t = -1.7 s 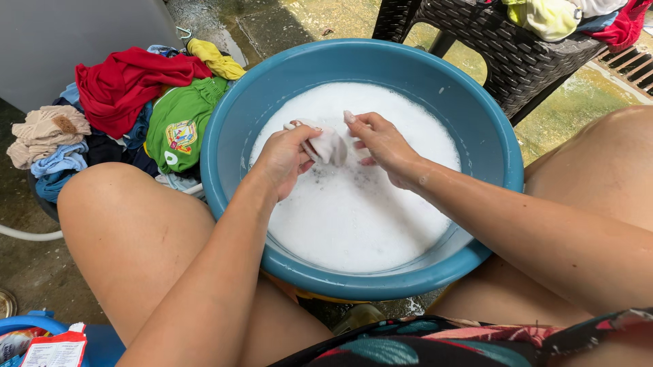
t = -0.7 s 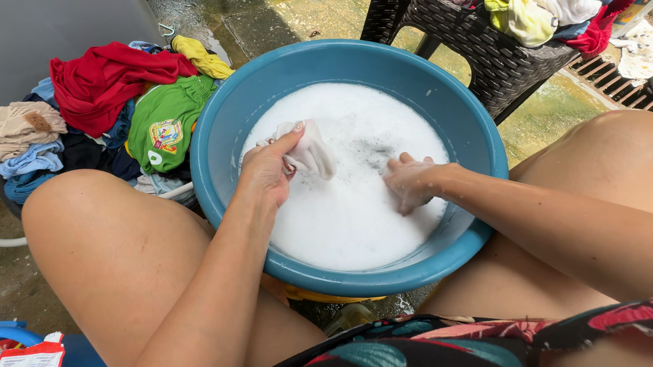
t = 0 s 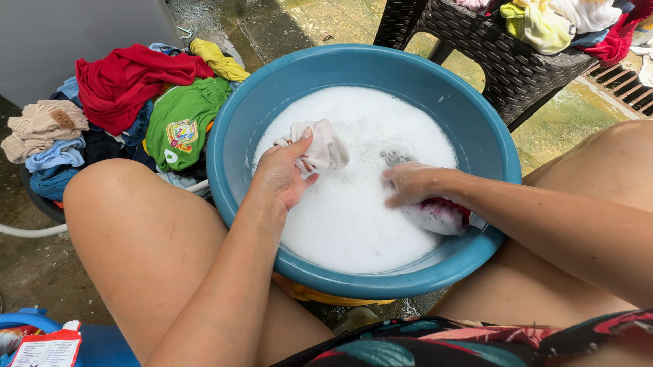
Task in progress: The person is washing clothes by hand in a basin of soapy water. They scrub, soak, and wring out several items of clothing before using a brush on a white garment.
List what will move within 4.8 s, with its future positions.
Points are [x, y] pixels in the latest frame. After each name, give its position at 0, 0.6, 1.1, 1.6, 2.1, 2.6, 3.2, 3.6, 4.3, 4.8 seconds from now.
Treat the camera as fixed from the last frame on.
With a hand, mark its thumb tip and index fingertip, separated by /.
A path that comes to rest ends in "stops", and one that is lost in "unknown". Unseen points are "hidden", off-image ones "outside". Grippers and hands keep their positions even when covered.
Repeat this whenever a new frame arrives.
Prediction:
small white garment: [320, 146] [334, 141] [319, 141] [317, 130] [303, 129] [294, 130] [296, 131] [312, 139] [296, 134] [295, 135]
red scrub brush with purple bristles: [441, 212] [403, 131] [420, 135] [380, 116] [336, 119] [329, 125] [328, 120] [373, 151] [337, 123] [337, 141]
left hand: [308, 131]/[309, 133] [322, 135]/[327, 129] [298, 131]/[302, 122] [315, 129]/[323, 118] [314, 128]/[321, 112] [305, 133]/[308, 115] [312, 133]/[318, 119] [302, 132]/[305, 123] [305, 136]/[310, 122] [304, 138]/[308, 132]
right hand: [387, 205]/[384, 183] [345, 107]/[373, 97] [389, 127]/[399, 114] [340, 116]/[373, 99] [338, 120]/[363, 98] [326, 140]/[347, 113] [324, 125]/[351, 100] [352, 154]/[365, 133] [329, 134]/[351, 105] [335, 152]/[348, 126]

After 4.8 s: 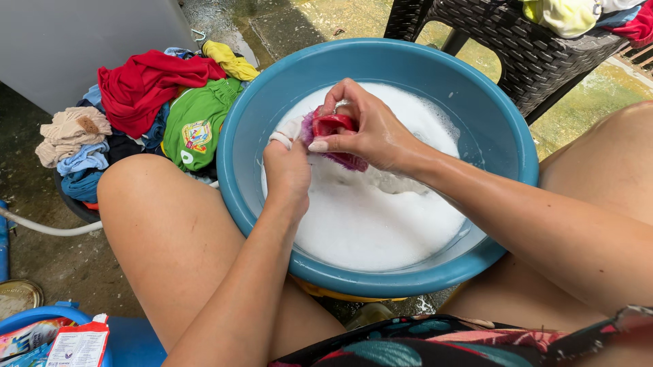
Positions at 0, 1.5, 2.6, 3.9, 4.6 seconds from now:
small white garment: [294, 133] [303, 137] [299, 137] [305, 128] [316, 124]
red scrub brush with purple bristles: [335, 137] [352, 128] [345, 128] [346, 119] [366, 102]
left hand: [302, 135]/[307, 128] [306, 133]/[313, 121] [305, 135]/[313, 122] [316, 134]/[321, 117] [316, 133]/[323, 124]
right hand: [333, 148]/[346, 121] [324, 128]/[347, 100] [322, 123]/[343, 93] [341, 105]/[351, 78] [327, 107]/[340, 77]

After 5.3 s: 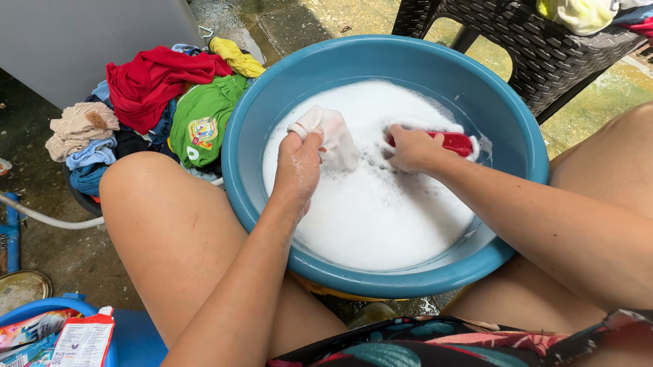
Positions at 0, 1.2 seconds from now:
small white garment: [329, 134] [303, 134]
red scrub brush with purple bristles: [437, 143] [339, 115]
right hand: [386, 152]/[384, 131] [319, 126]/[329, 90]

